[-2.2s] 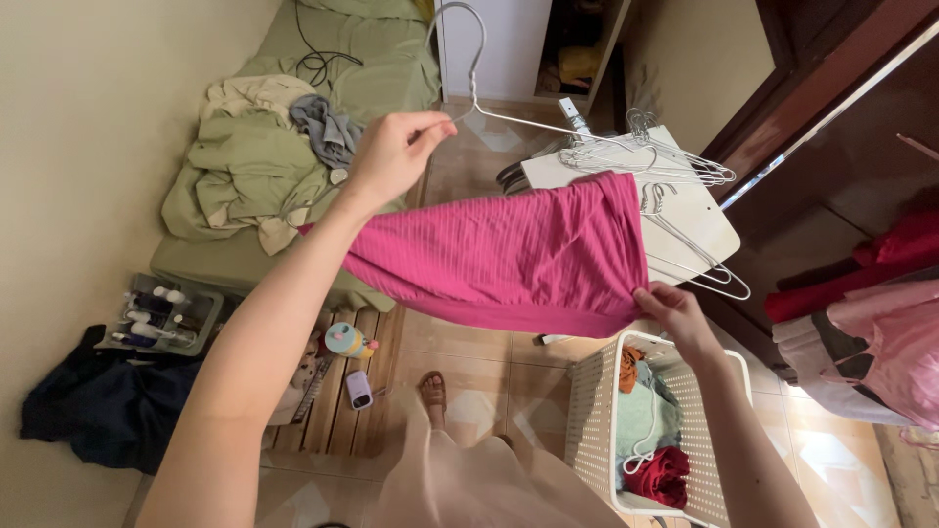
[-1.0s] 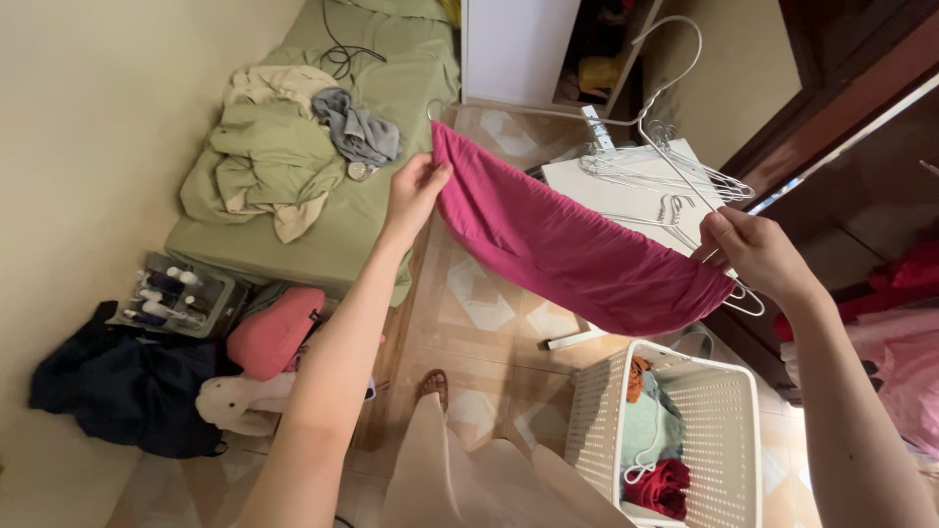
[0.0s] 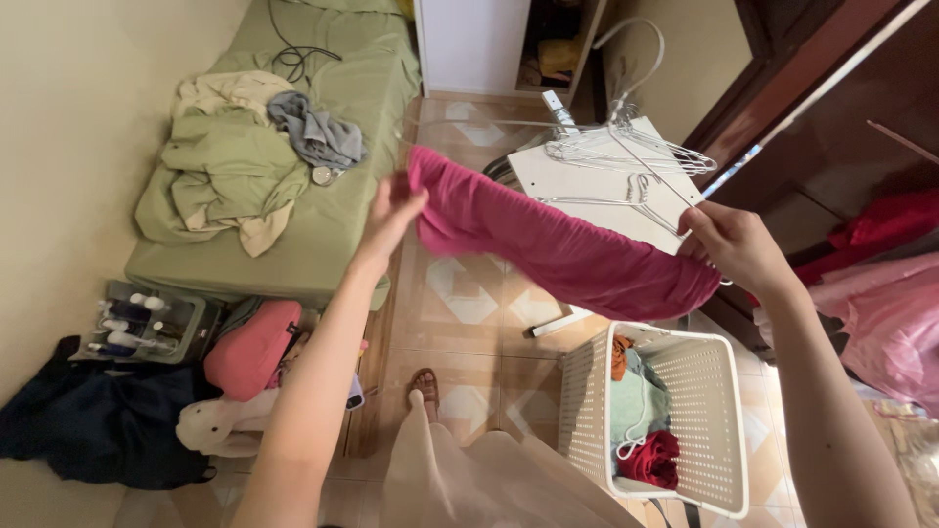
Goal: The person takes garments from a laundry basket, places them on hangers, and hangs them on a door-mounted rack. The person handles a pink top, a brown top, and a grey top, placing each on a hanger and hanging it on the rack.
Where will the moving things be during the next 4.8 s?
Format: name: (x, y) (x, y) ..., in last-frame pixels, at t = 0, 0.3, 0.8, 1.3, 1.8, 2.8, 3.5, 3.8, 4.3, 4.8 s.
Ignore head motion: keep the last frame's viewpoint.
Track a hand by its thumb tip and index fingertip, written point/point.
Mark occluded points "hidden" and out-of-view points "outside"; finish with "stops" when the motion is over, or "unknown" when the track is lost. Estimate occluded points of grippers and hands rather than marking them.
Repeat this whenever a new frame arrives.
pink ribbed top: (558, 246) (549, 250) (534, 197) (538, 248) (499, 247) (530, 203) (498, 239) (513, 194) (552, 215) (605, 297)
white wire hanger: (584, 164) (592, 164) (576, 153) (546, 165) (526, 152) (567, 132) (522, 148) (539, 117) (582, 169) (672, 277)
left hand: (419, 194)/(413, 178) (401, 158)/(402, 160) (551, 242)/(554, 234) (594, 251)/(594, 244) (585, 239)/(583, 236) (646, 298)/(645, 287) (582, 240)/(575, 228) (542, 178)/(549, 158) (497, 112)/(506, 89) (568, 184)/(589, 154)
right hand: (690, 211)/(679, 234) (706, 207)/(699, 228) (671, 206)/(644, 224) (631, 216)/(626, 235) (646, 211)/(650, 214) (646, 186)/(636, 210) (634, 198)/(639, 218) (625, 197)/(640, 206) (649, 257)/(664, 274) (715, 386)/(731, 411)

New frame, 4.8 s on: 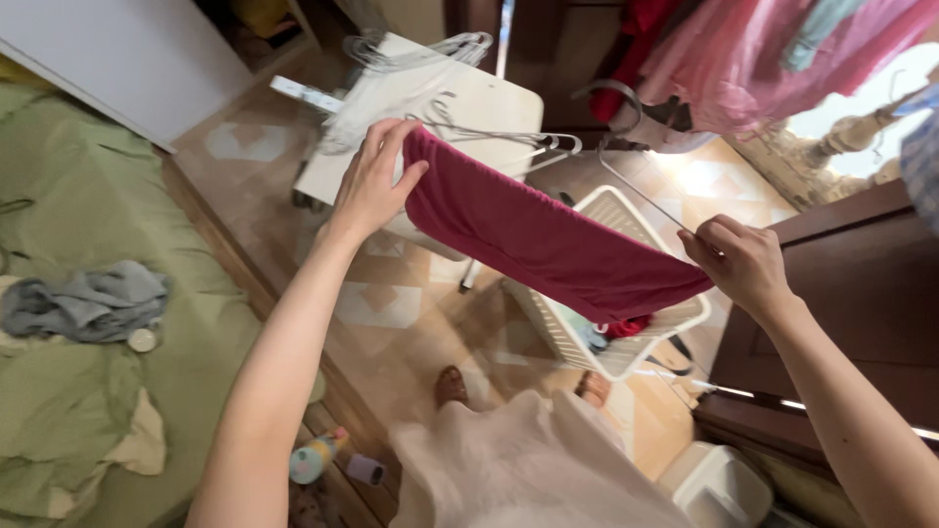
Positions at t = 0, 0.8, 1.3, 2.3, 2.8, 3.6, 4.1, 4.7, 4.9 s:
pink ribbed top: (540, 242) (725, 201) (744, 178) outside outside (867, 138) (859, 66) outside outside
white wire hanger: (580, 179) (781, 146) (799, 107) outside outside (888, 99) (895, 33) outside outside
left hand: (421, 169)/(414, 125) (705, 160)/(696, 125) (735, 144)/(703, 118) outside outside/(918, 74) (841, 69)/(808, 87) (860, 95)/(860, 96) outside outside
right hand: (678, 236)/(705, 246) (828, 222)/(826, 230) (858, 211)/(841, 204) outside outside outside (879, 139)/(882, 115) outside outside

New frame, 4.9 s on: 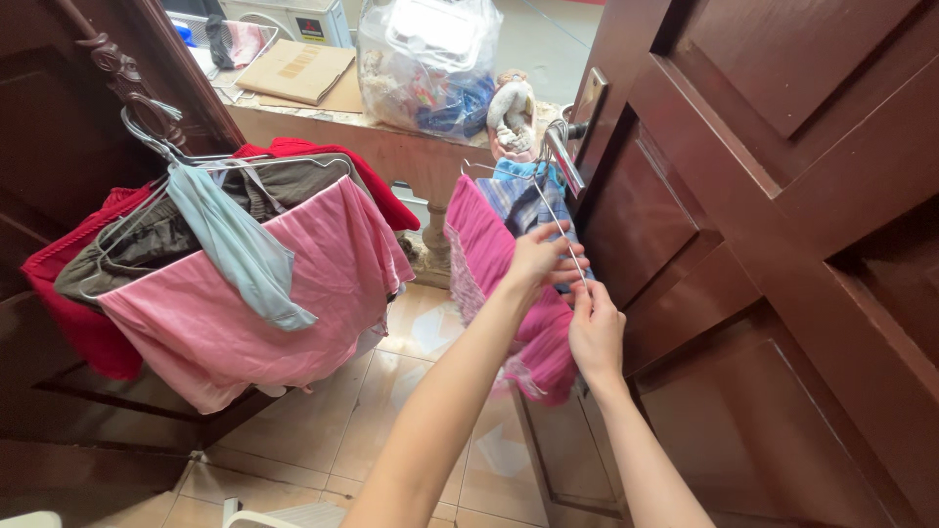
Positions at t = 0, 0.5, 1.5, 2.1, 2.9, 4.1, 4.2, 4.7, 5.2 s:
left hand: (566, 237)/(566, 222) (578, 262)/(571, 247) outside outside outside outside outside outside outside
right hand: (582, 282)/(574, 282) (576, 304)/(577, 285) outside/(341, 514) outside/(343, 517) outside outside outside outside outside

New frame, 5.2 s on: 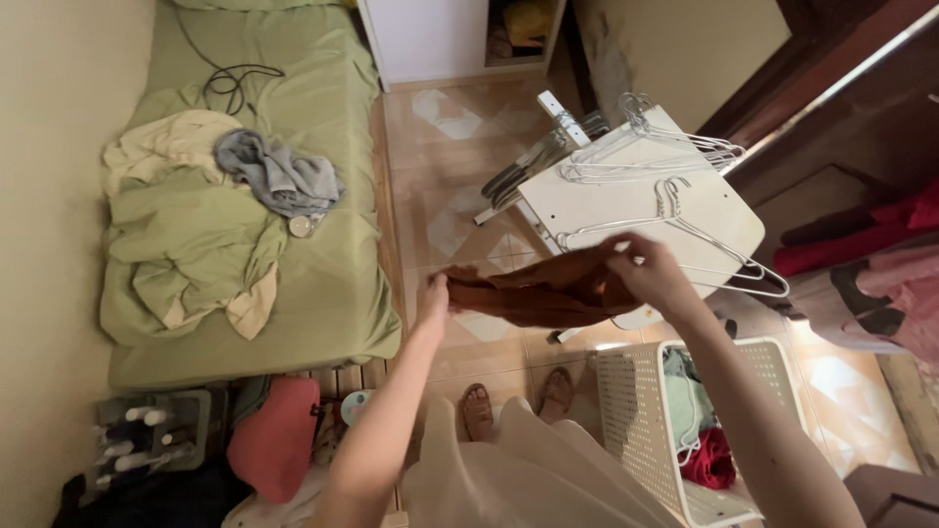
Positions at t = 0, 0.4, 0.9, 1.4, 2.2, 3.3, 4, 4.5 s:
brown top: (540, 290) (499, 264) (503, 253) (506, 221) (519, 230) (474, 273) (490, 281) (478, 273)
left hand: (458, 283)/(458, 277) (407, 263)/(421, 247) (382, 238)/(395, 231) (382, 223)/(393, 200) (402, 233)/(414, 226) (440, 189)/(456, 187) (448, 247)/(438, 232) (462, 240)/(477, 240)
right hand: (609, 261)/(602, 247) (605, 257)/(605, 212) (610, 210)/(605, 195) (631, 203)/(628, 189) (640, 211)/(636, 199) (513, 258)/(505, 243) (516, 249)/(511, 237) (502, 254)/(500, 252)

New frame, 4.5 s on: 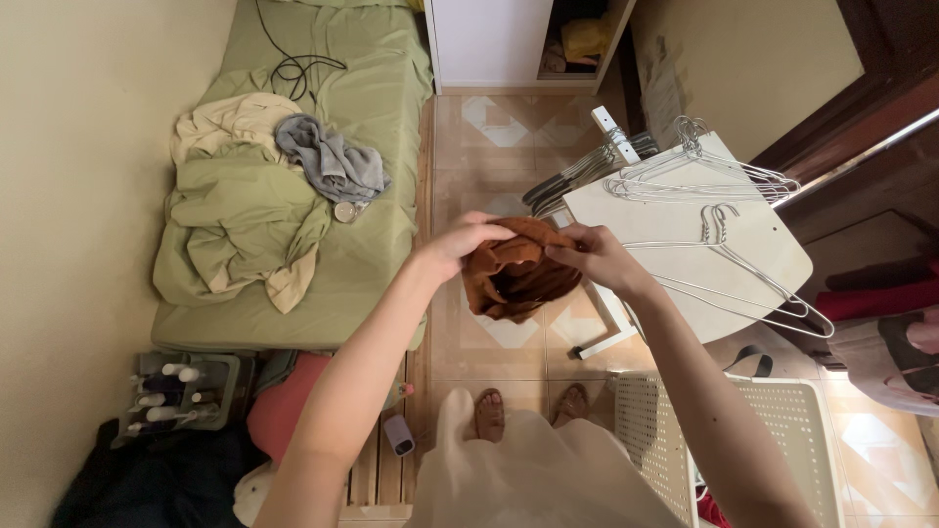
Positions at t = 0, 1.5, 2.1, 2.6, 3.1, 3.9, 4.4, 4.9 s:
brown top: (519, 268) (552, 286) (521, 265) (496, 267) (573, 290) (541, 267) (578, 292) (541, 257)
left hand: (508, 234)/(521, 236) (563, 260)/(558, 224) (564, 213)/(560, 224) (434, 203)/(438, 201) (561, 269)/(559, 256) (531, 222)/(541, 219) (571, 233)/(573, 238) (515, 195)/(508, 180)
right hand: (548, 252)/(545, 250) (567, 240)/(556, 237) (527, 298)/(530, 276) (594, 255)/(585, 252) (570, 245)/(563, 237) (595, 235)/(571, 228) (603, 225)/(583, 229) (611, 223)/(606, 232)

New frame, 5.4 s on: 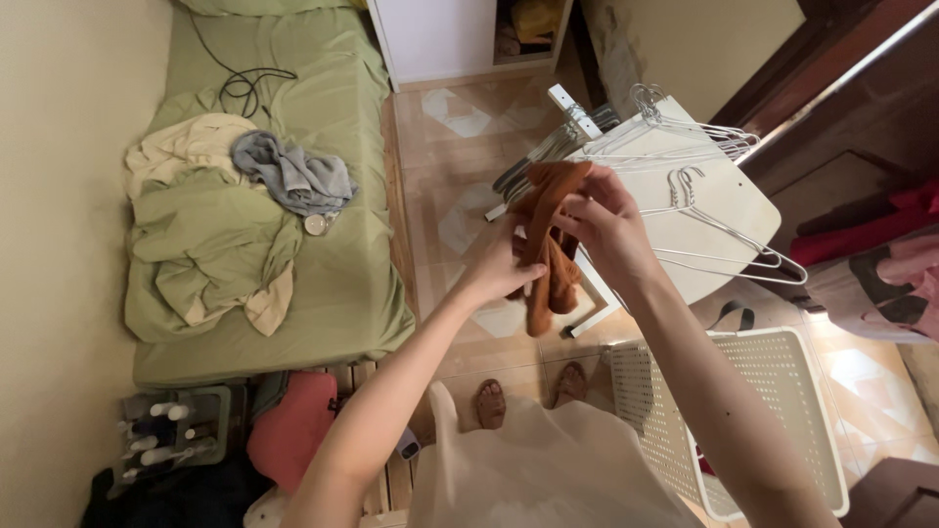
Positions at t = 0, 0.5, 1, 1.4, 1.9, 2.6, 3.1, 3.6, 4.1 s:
brown top: (549, 242) (546, 227) (503, 268) (525, 267) (553, 278) (547, 234) (553, 248) (506, 295) (531, 262)
left hand: (545, 267)/(528, 222) (516, 260)/(510, 232) (519, 232)/(518, 219) (500, 259)/(496, 249) (506, 295)/(501, 263) (517, 297)/(515, 265) (529, 237)/(528, 227) (518, 225)/(523, 211) (511, 235)/(527, 210)
right hand: (574, 204)/(577, 176) (593, 207)/(612, 154) (517, 283)/(529, 221) (579, 242)/(573, 223) (588, 231)/(579, 226) (580, 227)/(566, 208) (572, 234)/(560, 206) (557, 251)/(552, 225) (558, 243)/(550, 223)

